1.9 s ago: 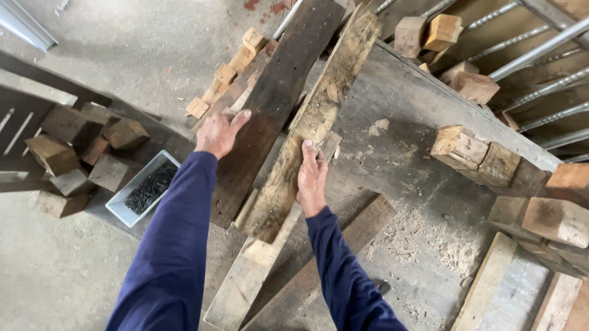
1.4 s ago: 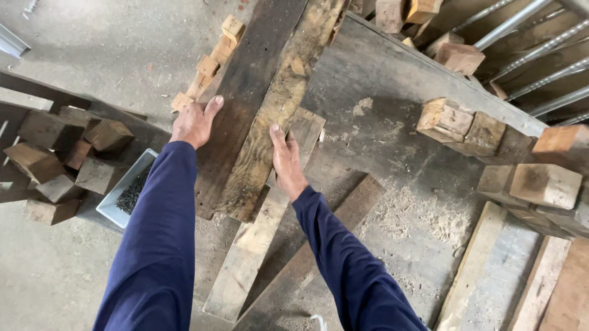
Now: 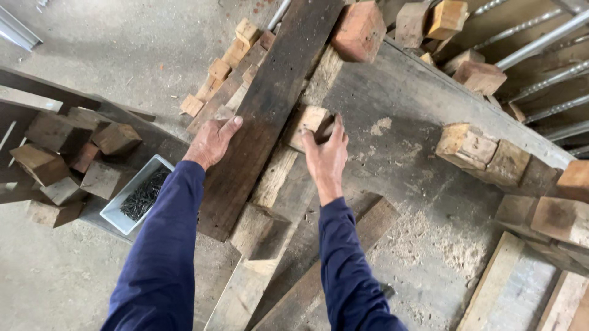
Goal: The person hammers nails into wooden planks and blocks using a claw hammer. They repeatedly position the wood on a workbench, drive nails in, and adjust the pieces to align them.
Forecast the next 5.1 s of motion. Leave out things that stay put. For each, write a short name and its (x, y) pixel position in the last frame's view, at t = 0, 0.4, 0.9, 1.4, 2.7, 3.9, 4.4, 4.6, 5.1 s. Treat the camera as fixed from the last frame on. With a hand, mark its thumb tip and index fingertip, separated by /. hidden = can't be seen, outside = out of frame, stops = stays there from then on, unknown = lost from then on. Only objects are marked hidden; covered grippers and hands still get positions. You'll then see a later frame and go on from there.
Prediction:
wide dark wooden plank: (267, 110) (266, 114) (255, 102) (203, 124) (261, 171) (197, 62) stops
weathered plank with attached blocks: (308, 129) (308, 128) (305, 122) (293, 101) (270, 97) stops
pale cracked wooden block: (466, 146) (466, 146) (466, 146) (466, 146) (466, 146) (466, 146) (466, 146) (466, 146) (496, 105)
yellowish wooden block: (507, 165) (507, 165) (507, 165) (507, 165) (507, 165) (507, 165) (507, 165) (507, 165) (513, 125)
dark brown wooden block: (538, 178) (538, 178) (538, 178) (538, 178) (538, 178) (538, 178) (538, 178) (538, 178) (524, 141)
small bunch of dark nails: hidden hidden hidden hidden hidden (390, 299) (465, 320) (508, 289) hidden
left hand: (238, 119)/(231, 133) (241, 118)/(233, 128) (241, 125)/(222, 138) (183, 139)/(170, 145) (234, 175)/(222, 185) (379, 274)/(383, 284) (457, 314)/(457, 316) (503, 252)/(481, 219) (495, 144)/(527, 88)
right hand: (304, 131)/(342, 115) (315, 109)/(328, 93) (314, 107)/(317, 90) (296, 84)/(297, 70) (302, 106)/(314, 110) (409, 301)/(404, 296) (475, 325)/(469, 317) (504, 287)/(501, 280) (524, 160)/(561, 118)

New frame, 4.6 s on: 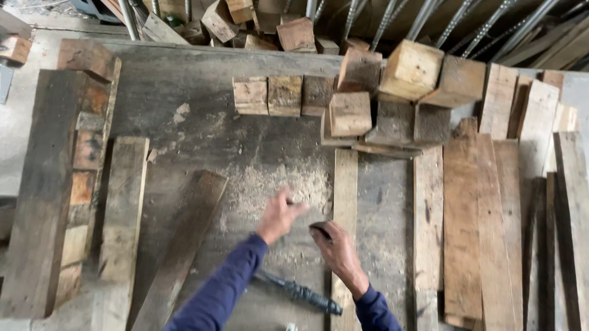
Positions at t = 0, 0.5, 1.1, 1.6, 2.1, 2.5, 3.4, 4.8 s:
pale cracked wooden block: (250, 95) (239, 91) (242, 93) (222, 148) outside outside outside outside
yellowish wooden block: (284, 96) (276, 98) (276, 95) (261, 150) outside outside outside outside
dark brown wooden block: (317, 96) (305, 100) (303, 96) (294, 150) outside outside outside outside
left hand: (306, 201)/(290, 184) (259, 124)/(256, 76) (260, 119)/(257, 81) (245, 177)/(239, 135) outside/(255, 322) outside outside outside
right hand: (312, 232)/(312, 226) (300, 120)/(303, 78) (299, 115)/(300, 79) (294, 172)/(288, 130) outside/(309, 320) outside outside outside

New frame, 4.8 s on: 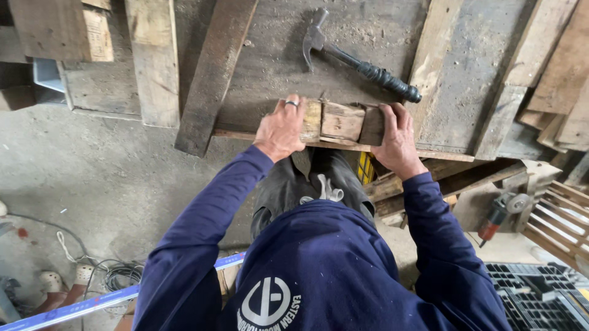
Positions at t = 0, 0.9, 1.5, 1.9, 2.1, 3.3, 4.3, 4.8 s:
pale cracked wooden block: (342, 122) (342, 122) (342, 122) (342, 122) (342, 122) (402, 122) (384, 139) (398, 171)
yellowish wooden block: (307, 120) (296, 113) (492, 136) (517, 130) (524, 126) (507, 131) stops
dark brown wooden block: (375, 126) (383, 125) (380, 111) (380, 111) (380, 111) (393, 117) (395, 118) (398, 112)
left hand: (301, 141)/(299, 96) (294, 139)/(277, 84) (459, 161)/(480, 98) (491, 152)/(512, 101) (513, 142)/(515, 93) (347, 135)/(342, 84) (341, 131)/(344, 85) (349, 142)/(344, 85)
right hand: (368, 143)/(382, 103) (376, 147)/(392, 106) (395, 170)/(416, 153) (461, 182)/(479, 171) (487, 160)/(508, 152) (391, 142)/(408, 97) (391, 145)/(407, 99) (391, 139)/(413, 92)

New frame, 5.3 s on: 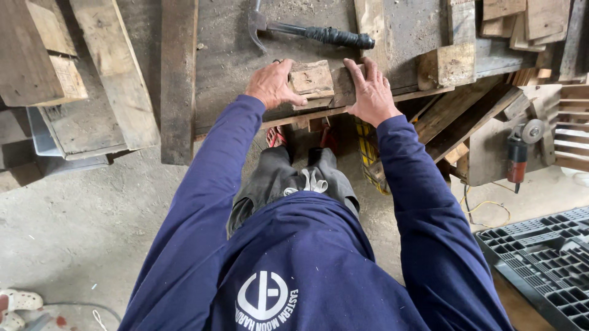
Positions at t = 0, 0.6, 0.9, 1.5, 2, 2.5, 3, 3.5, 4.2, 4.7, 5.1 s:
pale cracked wooden block: (310, 82) (293, 95) (292, 81) (305, 84) (313, 95) (319, 96) (253, 116) (242, 85) stops
dark brown wooden block: (348, 85) (343, 86) (345, 85) (346, 85) (347, 88) (351, 89) (344, 95) (337, 97) (340, 75) stops
narrow brown wooden plank: (179, 74) (179, 74) (179, 74) (179, 74) (179, 74) (179, 74) (179, 74) (180, 12) (339, 62) (373, 73) (385, 76)
left hand: (305, 106)/(287, 76) (284, 99)/(269, 91) (305, 117)/(281, 114) (278, 90)/(303, 46) (312, 116)/(301, 69) (315, 116)/(306, 71) (253, 136)/(240, 91) (209, 71)/(156, 55) (289, 107)/(270, 63) (346, 112)/(341, 60) (440, 110)/(442, 53)
right hand: (348, 111)/(347, 59) (348, 109)/(348, 58) (348, 109)/(347, 58) (348, 110)/(349, 59) (346, 111)/(349, 62) (348, 113)/(354, 66) (347, 117)/(348, 69) (340, 114)/(340, 69) (403, 96)/(413, 76) (458, 76)/(463, 64) (436, 110)/(461, 69)

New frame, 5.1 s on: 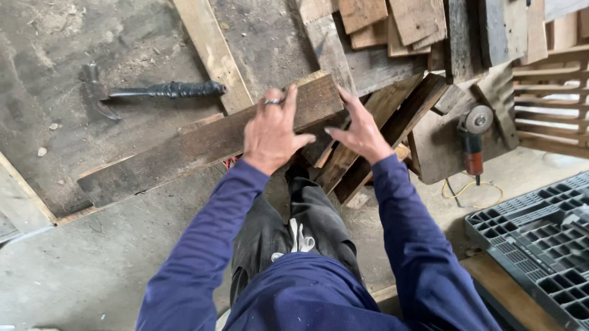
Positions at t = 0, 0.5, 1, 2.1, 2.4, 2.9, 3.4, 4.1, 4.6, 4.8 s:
yellowish wooden block: (310, 79) (323, 84) (323, 83) (313, 93) stops
narrow brown wooden plank: (212, 143) (226, 142) (232, 134) (222, 137) (209, 153) (227, 152) (198, 158) stops
claw hammer: (152, 91) (152, 91) (152, 91) (152, 91) (152, 91) (136, 87) (323, 149) (319, 174) (331, 176) (329, 172)
small bunch of dark nails: hidden hidden hidden (274, 95) (264, 102) (266, 100) (268, 98) (302, 98) (303, 113) (305, 114)
left hand: (313, 144)/(287, 87) (317, 129)/(308, 81) (318, 130)/(309, 86) (294, 104)/(273, 80) (276, 108)/(268, 92) (305, 117)/(299, 109) (269, 97)/(273, 94) (315, 98)/(316, 95) (316, 117)/(316, 109) (315, 118)/(316, 112)
right hand: (325, 135)/(339, 83) (322, 127)/(329, 67) (322, 128)/(329, 68) (340, 114)/(335, 61) (255, 67)/(244, 49) (181, 92)/(178, 82) (311, 176)/(313, 179) (307, 195)/(305, 200) (317, 204)/(315, 206) (317, 201)/(317, 207)

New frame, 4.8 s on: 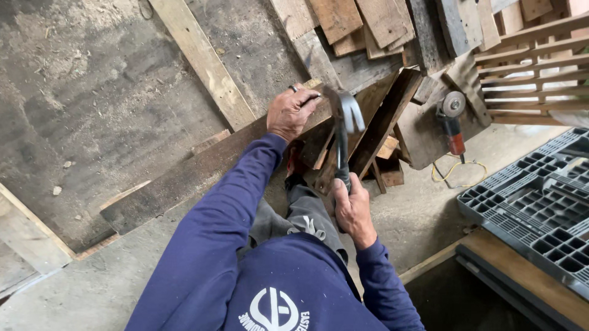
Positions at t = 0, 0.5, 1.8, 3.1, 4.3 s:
narrow brown wooden plank: (216, 160) (219, 159) (222, 142) (222, 149) (238, 141)
claw hammer: (342, 147) (494, 212) (343, 129) (349, 151) (260, 68)
small bunch of dark nails: (307, 99) (298, 84) (306, 93) (285, 84) hidden
left hand: (318, 101)/(317, 96) (303, 82)/(303, 79) (316, 96)/(313, 87) (281, 83)/(281, 77) (252, 175)/(250, 171)
right hand: (336, 177)/(336, 183) (426, 227)/(407, 194) (339, 157)/(337, 163) (350, 173)/(345, 184) (294, 94)/(306, 78)

